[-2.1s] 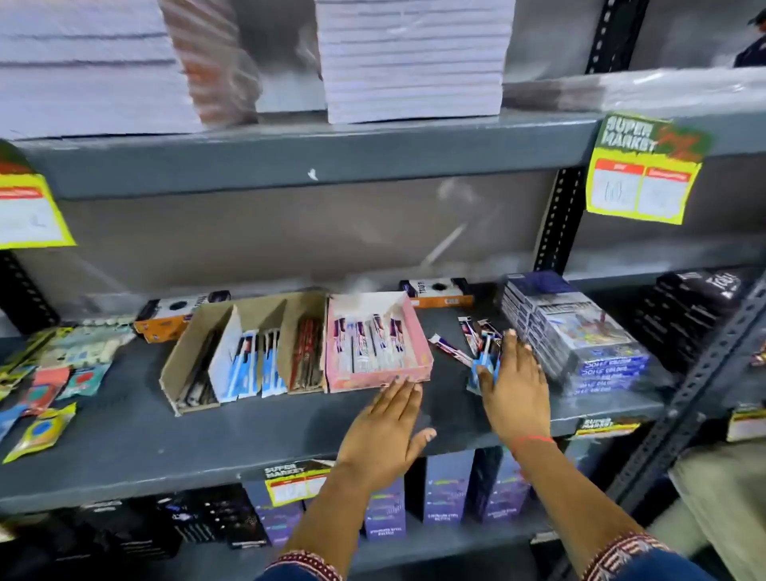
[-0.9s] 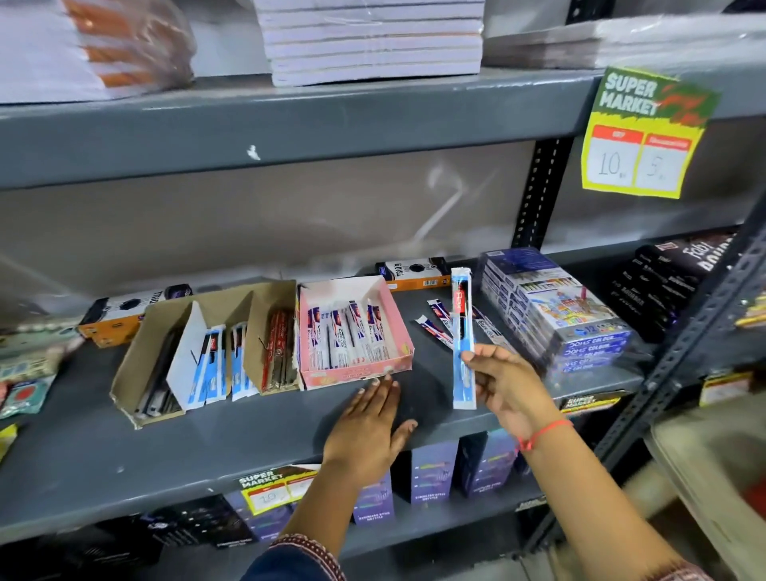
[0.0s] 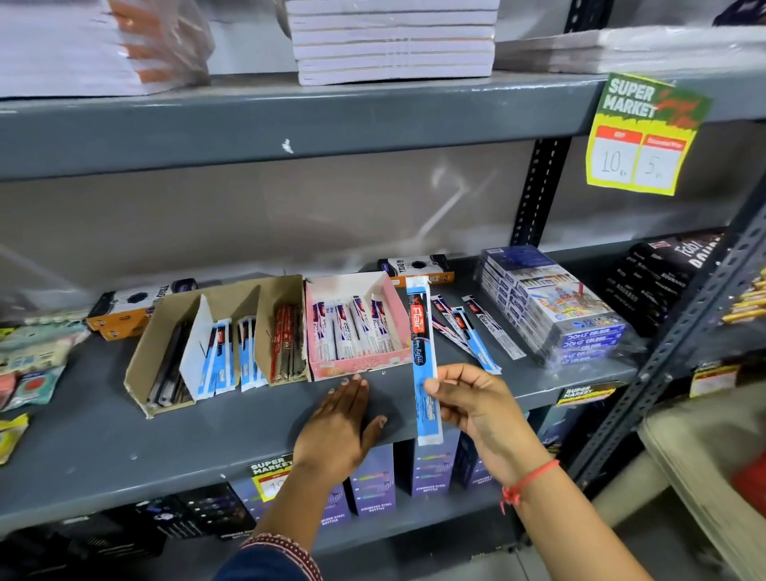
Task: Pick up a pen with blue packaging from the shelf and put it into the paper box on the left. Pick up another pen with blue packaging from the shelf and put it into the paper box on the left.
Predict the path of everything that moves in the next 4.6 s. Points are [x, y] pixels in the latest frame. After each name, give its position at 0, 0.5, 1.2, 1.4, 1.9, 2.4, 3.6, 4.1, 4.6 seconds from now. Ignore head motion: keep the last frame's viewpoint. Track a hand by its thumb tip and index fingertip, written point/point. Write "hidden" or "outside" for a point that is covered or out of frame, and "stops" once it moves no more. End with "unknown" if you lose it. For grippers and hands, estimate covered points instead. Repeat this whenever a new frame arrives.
pen in blue packaging: [423, 359] [387, 375] [217, 355] [210, 337] [231, 351] stops
pen in blue packaging: [475, 340] [475, 340] [475, 340] [475, 340] [475, 340] [475, 340] [467, 328] [454, 312] [411, 330]
left hand: [381, 414]/[363, 373] [331, 431]/[312, 393] [188, 443]/[179, 409] [183, 460]/[178, 433] [175, 454]/[180, 436] [190, 439]/[172, 403] [396, 418]/[378, 370] [396, 418]/[378, 371] [368, 415]/[353, 370]
right hand: [420, 385]/[428, 380] [386, 399]/[391, 391] [235, 374]/[218, 362] [233, 347]/[213, 345] [243, 350]/[246, 346] [244, 332]/[241, 326] [488, 343]/[491, 334] [454, 326]/[458, 317] [408, 343]/[413, 336]

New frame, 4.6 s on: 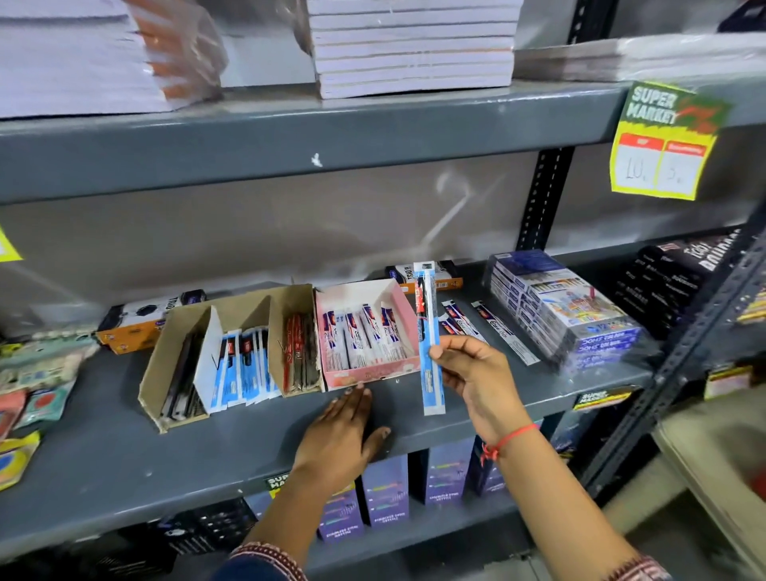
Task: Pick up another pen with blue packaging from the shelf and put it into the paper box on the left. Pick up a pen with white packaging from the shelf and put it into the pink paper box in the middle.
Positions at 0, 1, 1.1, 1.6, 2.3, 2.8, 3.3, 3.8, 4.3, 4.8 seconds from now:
pen in blue packaging: [429, 339] [409, 344] [398, 345] [269, 366] [220, 393] [222, 374] stops
left hand: [386, 426]/[367, 380] [378, 421]/[361, 383] [363, 425]/[346, 388] [215, 458]/[202, 421] [163, 458]/[170, 465] [163, 469]/[165, 464] [151, 450]/[168, 464] [162, 473]/[169, 459] [166, 480]/[166, 461] [259, 477]/[242, 443]
right hand: [426, 352]/[432, 345] [408, 358]/[410, 349] [399, 361]/[401, 350] [278, 381]/[272, 366] [236, 379]/[231, 375] [235, 413]/[238, 391] [251, 383]/[248, 375] [238, 408]/[237, 392] [254, 397]/[247, 375] [283, 369]/[286, 365]

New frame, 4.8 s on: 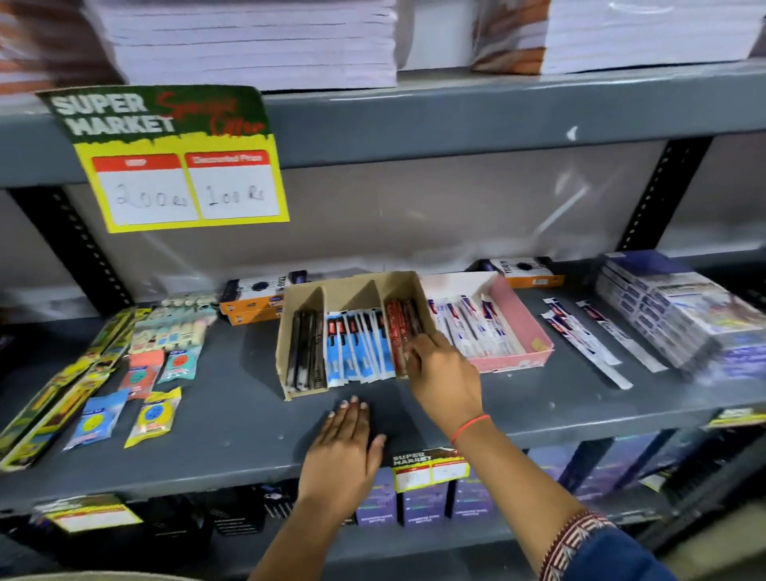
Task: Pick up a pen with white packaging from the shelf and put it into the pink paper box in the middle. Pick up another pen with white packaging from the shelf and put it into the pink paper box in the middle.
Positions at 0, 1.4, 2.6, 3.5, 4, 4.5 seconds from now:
pen in white packaging: [586, 350] [587, 333] [555, 308] [481, 321] stops
left hand: [377, 454]/[359, 419] [528, 406]/[516, 371] [516, 410]/[504, 374] [505, 441]/[492, 406] [503, 412]/[491, 380] [544, 398]/[535, 364]
right hand: [413, 351]/[411, 347] [599, 347]/[594, 350] [552, 331]/[559, 329] [488, 322]/[485, 325] [554, 307]/[536, 308] [603, 341]/[614, 342]

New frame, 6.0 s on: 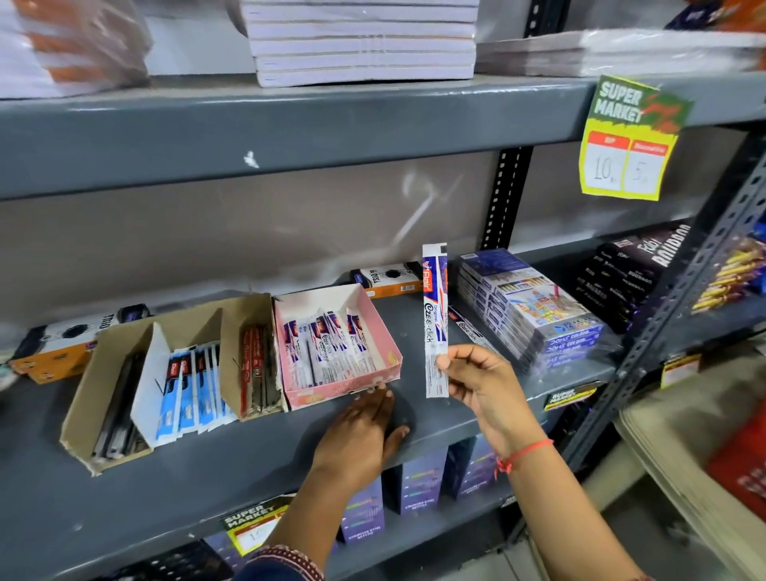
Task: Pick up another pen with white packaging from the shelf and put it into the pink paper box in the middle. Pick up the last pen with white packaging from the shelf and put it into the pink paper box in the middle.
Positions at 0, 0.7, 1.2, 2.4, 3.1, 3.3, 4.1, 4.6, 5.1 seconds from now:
pen in white packaging: [436, 320] [356, 333] [356, 340] [356, 340] [356, 340] [356, 340] hidden hidden hidden
pen in white packaging: [472, 332] [472, 332] [472, 332] [446, 333] [408, 334] [403, 328] [350, 337] [338, 330] [340, 330]
left hand: [404, 422]/[390, 380] [411, 445]/[393, 409] [402, 421]/[390, 383] [374, 430]/[366, 388] [375, 430]/[366, 391] [372, 431]/[364, 391] [325, 443]/[315, 401] [328, 443]/[318, 405] [323, 457]/[315, 427]
right hand: [433, 363]/[437, 359] [381, 334]/[369, 332] [430, 321]/[422, 323] [442, 367]/[457, 357] [396, 370]/[411, 367] [394, 361]/[403, 360] [375, 339]/[363, 334] [342, 338]/[335, 334] [316, 361]/[317, 351]

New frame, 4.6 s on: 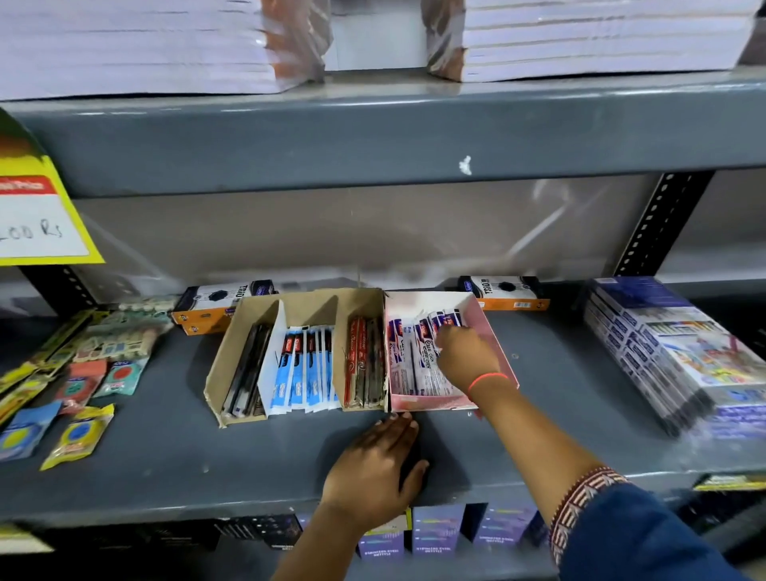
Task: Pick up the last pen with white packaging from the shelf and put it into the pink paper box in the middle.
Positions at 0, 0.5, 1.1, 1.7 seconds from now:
left hand: [429, 458]/[420, 414] [420, 470]/[414, 435] stops
right hand: [452, 349]/[443, 342] [422, 367]/[421, 356] [427, 365]/[425, 355] [432, 364]/[432, 359]

